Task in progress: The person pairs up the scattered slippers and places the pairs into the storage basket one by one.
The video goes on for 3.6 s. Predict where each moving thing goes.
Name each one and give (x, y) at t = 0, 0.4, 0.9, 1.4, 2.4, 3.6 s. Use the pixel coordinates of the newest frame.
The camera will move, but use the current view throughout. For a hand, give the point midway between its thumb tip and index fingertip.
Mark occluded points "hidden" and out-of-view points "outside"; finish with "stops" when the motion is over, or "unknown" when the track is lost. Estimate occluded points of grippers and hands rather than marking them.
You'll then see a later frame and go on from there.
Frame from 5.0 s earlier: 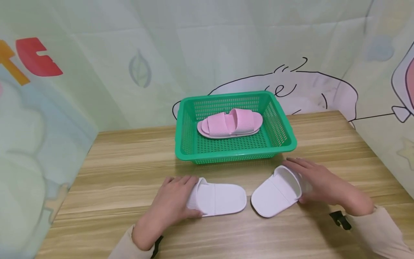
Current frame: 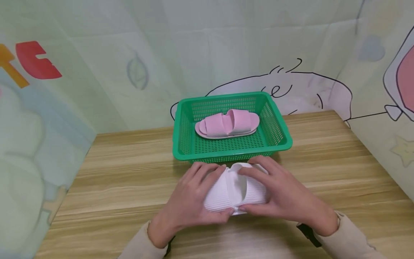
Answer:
white slipper: (226, 191) (228, 190) (233, 175) (237, 146) (222, 138) (224, 142)
white slipper: (241, 188) (241, 186) (248, 170) (251, 140) (231, 134) (233, 139)
left hand: (222, 187) (223, 184) (203, 172) (197, 173) unknown
right hand: (230, 189) (232, 188) (243, 171) (250, 142) (227, 133) (229, 136)

